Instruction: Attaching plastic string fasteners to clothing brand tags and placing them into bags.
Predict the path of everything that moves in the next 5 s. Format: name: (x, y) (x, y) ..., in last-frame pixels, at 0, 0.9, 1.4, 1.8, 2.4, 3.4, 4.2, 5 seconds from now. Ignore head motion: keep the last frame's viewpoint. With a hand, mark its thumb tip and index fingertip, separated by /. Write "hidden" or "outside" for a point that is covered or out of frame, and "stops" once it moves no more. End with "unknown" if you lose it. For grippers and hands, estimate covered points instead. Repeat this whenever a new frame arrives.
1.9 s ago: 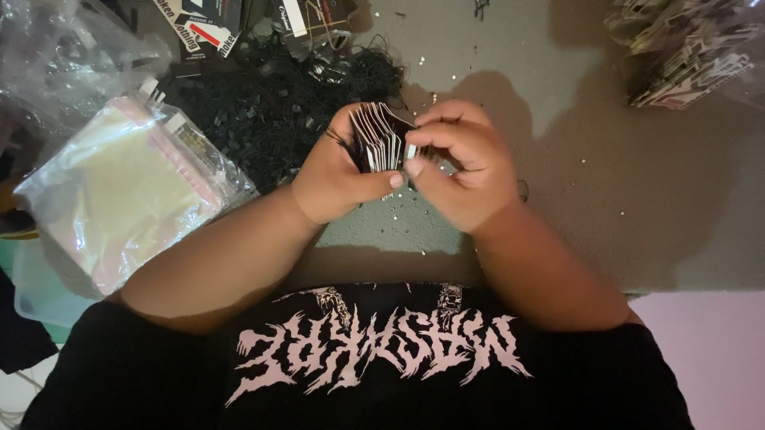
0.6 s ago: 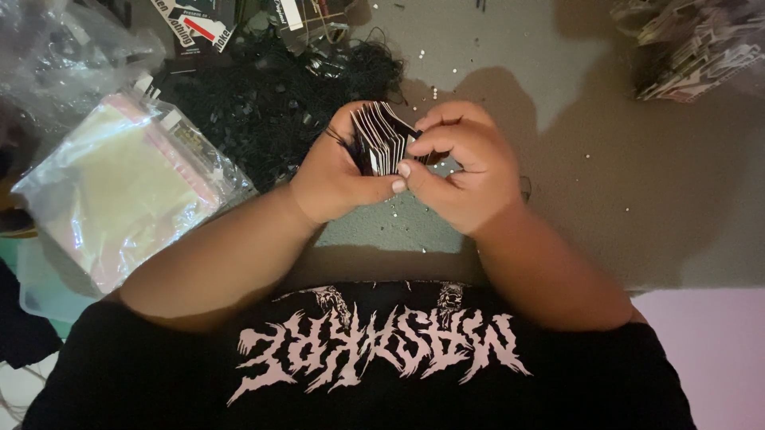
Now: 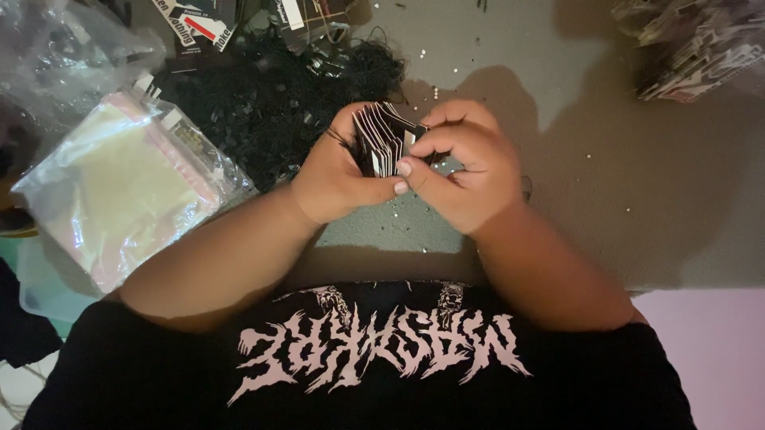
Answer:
bunch of black clothing tags with strings: (385, 139) (387, 140) (389, 141) (390, 141) stops

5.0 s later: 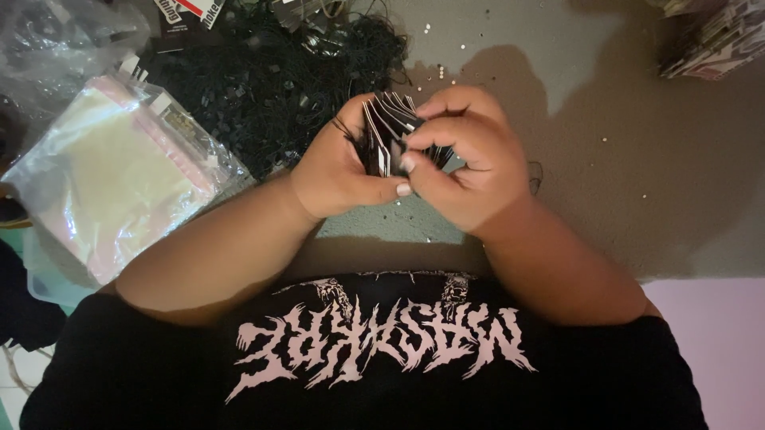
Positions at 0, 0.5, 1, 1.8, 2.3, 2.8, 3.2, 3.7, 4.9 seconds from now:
bunch of black clothing tags with strings: (396, 133) (396, 132) (404, 132) (514, 120) (432, 128) (451, 120) (418, 115) (396, 145) (388, 156)
left hand: (408, 187)/(400, 107) (408, 187)/(402, 112) (402, 179)/(393, 104) (276, 116)/(272, 25) (404, 196)/(408, 160) (375, 132)/(375, 149) (349, 108)/(353, 125) (354, 115)/(340, 140) (360, 132)/(334, 158)
right hand: (407, 153)/(415, 142) (403, 157)/(411, 143) (394, 161)/(425, 91) (508, 144)/(541, 89) (433, 151)/(452, 105) (459, 138)/(478, 91) (433, 136)/(450, 96) (390, 174)/(396, 97) (399, 169)/(377, 122)

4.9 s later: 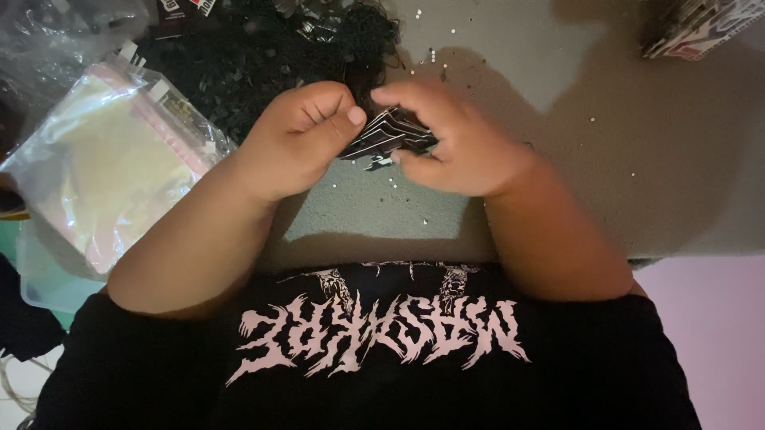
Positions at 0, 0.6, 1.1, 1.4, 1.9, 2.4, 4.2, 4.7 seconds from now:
bunch of black clothing tags with strings: (387, 136) (382, 147) (382, 140) (389, 99) (407, 85) (392, 96) hidden (409, 72)
left hand: (359, 113)/(335, 139) (362, 106)/(333, 133) (367, 109)/(337, 122) (365, 122)/(355, 120) (385, 122)/(378, 143) (382, 129)/(371, 106) (177, 144)/(140, 150) (178, 154)/(127, 157)
right hand: (397, 150)/(377, 101) (399, 145)/(379, 138) (388, 143)/(374, 119) (408, 110)/(406, 90) (436, 95)/(463, 78) (428, 122)/(430, 52) unknown

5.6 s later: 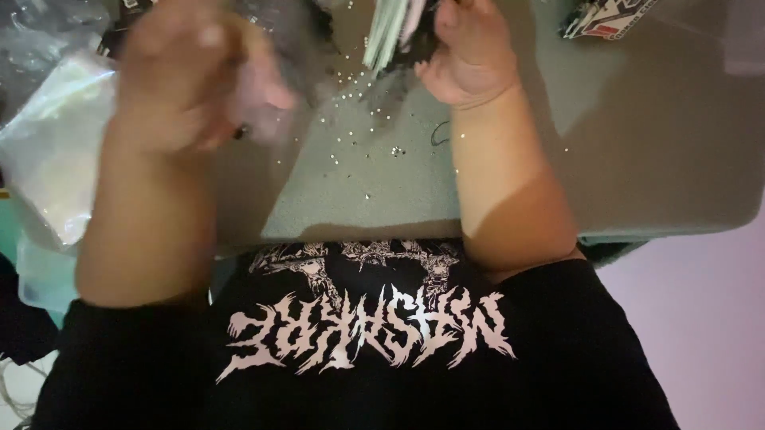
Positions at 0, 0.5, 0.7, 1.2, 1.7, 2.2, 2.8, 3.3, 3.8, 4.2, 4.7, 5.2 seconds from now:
bunch of black clothing tags with strings: (398, 32) (374, 56) (372, 20) (389, 3) (368, 23) (363, 31) (362, 42) (364, 46) (375, 27) (366, 44) (372, 28) (371, 33)
small clear plastic bag: (281, 90) (341, 123) (318, 63) (310, 51) (315, 70) (327, 95) (327, 102) (331, 94) (322, 98) (324, 102) (325, 92) (332, 87)
left hand: (230, 28)/(261, 55) (326, 91)/(314, 81) (297, 31)/(310, 23) (286, 22)/(265, 9) (305, 75)/(288, 17) (326, 72)/(319, 61) (326, 69)/(327, 70) (307, 46)/(306, 72) (336, 87)/(333, 63) (336, 96)/(347, 79) (333, 95)/(349, 72) (340, 89)/(336, 29)
right hand: (434, 14)/outside (393, 57)/(376, 41) (397, 16)/outside outside (374, 35)/(378, 3) (370, 43)/(374, 11) (371, 48)/(371, 18) (377, 48)/(370, 27) (380, 26)/outside (380, 41)/(374, 17) (386, 23)/outside (380, 33)/(380, 12)

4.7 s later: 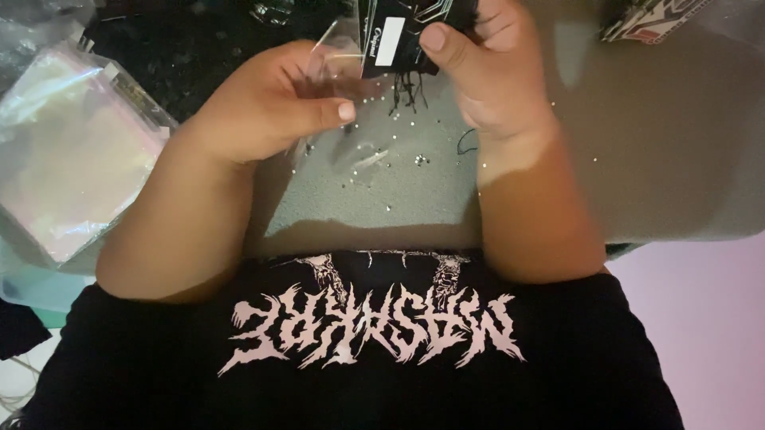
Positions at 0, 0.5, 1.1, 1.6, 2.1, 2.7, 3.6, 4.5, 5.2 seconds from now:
bunch of black clothing tags with strings: (409, 36) (405, 40) (399, 50) (393, 102) (409, 43) (385, 86) (373, 135) (340, 98) (350, 118)
small clear plastic bag: (347, 107) (354, 100) (331, 79) (362, 93) (360, 63) (354, 107) (359, 130) (336, 94) (348, 105)
left hand: (357, 112)/(376, 84) (363, 103)/(362, 33) (352, 77)/outside (352, 115)/(359, 21) (279, 112)/(358, 16) (305, 97)/(395, 96) (353, 91)/(411, 102) (263, 16)/(365, 26) (311, 24)/(393, 77)
right hand: (426, 31)/outside (418, 43)/(416, 14) (405, 55)/(416, 43) (395, 111)/(398, 73) (426, 19)/outside (394, 83)/(412, 40) (377, 130)/(357, 85) (373, 143)/(359, 39) (413, 63)/(414, 48)

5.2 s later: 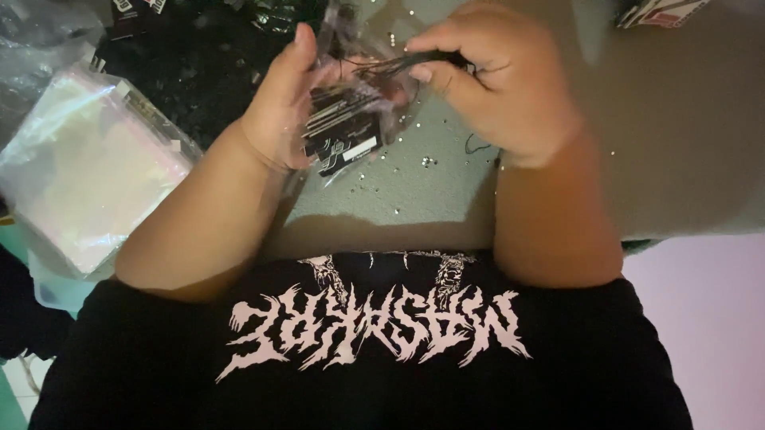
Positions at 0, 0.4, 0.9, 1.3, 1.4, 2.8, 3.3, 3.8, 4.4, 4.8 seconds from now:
bunch of black clothing tags with strings: (347, 123) (370, 147) (363, 145) (361, 147) (362, 150) (382, 83) (388, 90) (393, 99) (404, 99) (401, 84)
small clear plastic bag: (344, 110) (364, 135) (360, 130) (358, 131) (360, 133) (373, 70) (380, 70) (400, 77) (405, 80) (406, 69)
left hand: (302, 31)/(391, 78) (343, 95)/(416, 108) (307, 87)/(415, 113) (310, 84)/(410, 115) (316, 73)/(403, 106) (351, 86)/(392, 74) (364, 94)/(372, 52) (369, 130)/(378, 66) (384, 115)/(390, 59) (388, 112)/(388, 67)
right hand: (408, 65)/(409, 50) (391, 90)/(390, 93) (392, 181)/(381, 94) (380, 171)/(378, 108) (378, 163)/(382, 113) (532, 74)/(454, 20) (430, 118)/(437, 36) (546, 134)/(459, 50) (413, 124)/(412, 77) (421, 84)/(447, 22)

